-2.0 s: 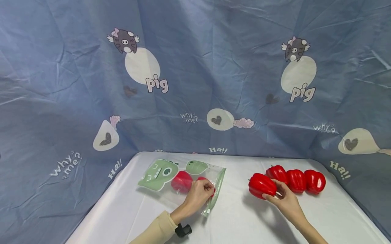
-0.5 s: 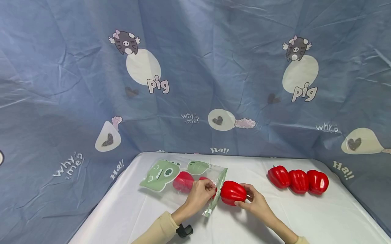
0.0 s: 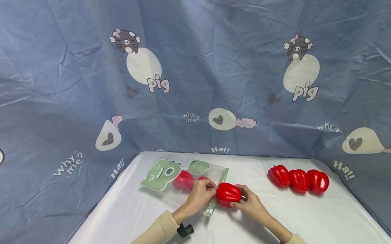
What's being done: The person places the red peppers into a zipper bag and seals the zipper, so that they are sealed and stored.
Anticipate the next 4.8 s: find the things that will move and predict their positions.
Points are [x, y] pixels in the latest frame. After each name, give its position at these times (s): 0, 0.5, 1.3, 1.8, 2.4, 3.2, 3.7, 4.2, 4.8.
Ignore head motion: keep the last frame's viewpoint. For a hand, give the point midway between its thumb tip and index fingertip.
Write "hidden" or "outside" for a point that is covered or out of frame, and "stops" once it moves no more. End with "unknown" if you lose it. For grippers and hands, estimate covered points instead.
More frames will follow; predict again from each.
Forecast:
red bell pepper: [229, 195] [224, 195] [220, 196] [217, 196] stops
red bell pepper: [204, 182] [200, 182] [195, 183] [191, 182] [186, 181] stops
right hand: [227, 195] [222, 194] [219, 192] [215, 193] [209, 195] [212, 193] [219, 194] [229, 194] [246, 188]

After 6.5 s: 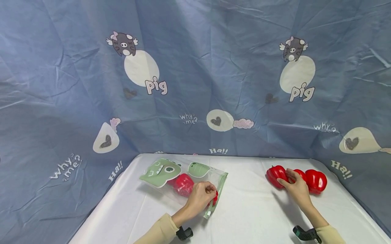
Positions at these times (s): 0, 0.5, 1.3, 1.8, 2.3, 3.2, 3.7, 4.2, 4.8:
red bell pepper: [214, 198] [214, 198] [214, 198] [214, 198] [214, 198] [214, 198] [214, 198] [206, 194] [195, 189]
red bell pepper: [277, 176] [277, 176] [275, 177] [270, 178] [268, 178] [255, 186] [241, 192] [229, 197] [225, 194]
red bell pepper: [299, 177] [299, 177] [299, 177] [294, 180] [292, 179] [289, 181] stops
right hand: [278, 174] [277, 174] [276, 178] [272, 178] [269, 181] [256, 188] [243, 193] [230, 198] [225, 194]

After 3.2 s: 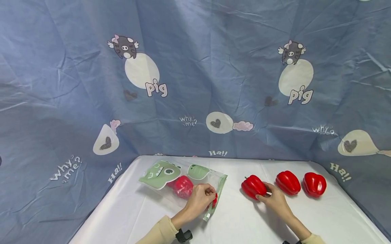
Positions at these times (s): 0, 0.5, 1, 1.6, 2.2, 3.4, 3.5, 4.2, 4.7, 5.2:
red bell pepper: [214, 200] [214, 200] [205, 196] [195, 190] stops
red bell pepper: [254, 188] [241, 194] [229, 199] [224, 196] [224, 191] [217, 185] [218, 185] [210, 182] stops
right hand: [256, 190] [243, 195] [230, 200] [224, 196] [223, 192] [220, 188] [220, 188] [214, 187] [213, 187] [218, 188]

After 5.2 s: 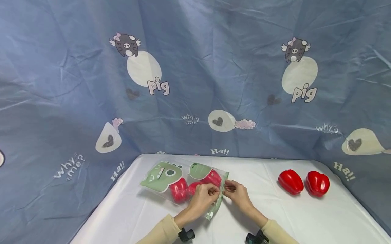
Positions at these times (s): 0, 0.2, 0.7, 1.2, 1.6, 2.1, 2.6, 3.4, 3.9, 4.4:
red bell pepper: [291, 182] [291, 182] [291, 182] [291, 182] [291, 182] [290, 181] [290, 181] [291, 182] [289, 181] [281, 179]
right hand: [220, 187] [226, 187] [241, 188] [253, 186] [270, 181] [286, 175] [289, 177] [292, 183] [290, 184] [283, 182]

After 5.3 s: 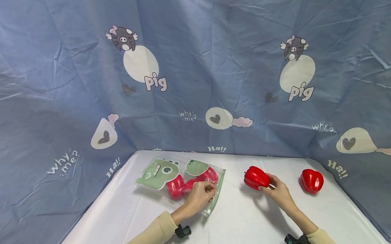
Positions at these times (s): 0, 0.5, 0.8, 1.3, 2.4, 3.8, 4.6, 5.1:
red bell pepper: [208, 176] [208, 176] [208, 176] [208, 176] [205, 176] [197, 176] [195, 176] [193, 176]
red bell pepper: [257, 178] [246, 180] [239, 182] [232, 185] [225, 188] [211, 182] [207, 182] [206, 182]
right hand: [258, 180] [247, 182] [240, 183] [233, 186] [228, 189] [215, 186] [212, 186] [212, 186]

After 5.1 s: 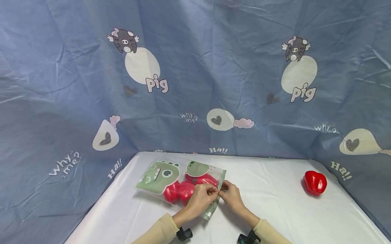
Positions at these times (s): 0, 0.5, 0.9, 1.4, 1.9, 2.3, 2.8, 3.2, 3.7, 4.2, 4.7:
right hand: [213, 188] [216, 189] [227, 188] [249, 185] [269, 183] [282, 181] [301, 178] [312, 178] [318, 180] [316, 183] [314, 186]

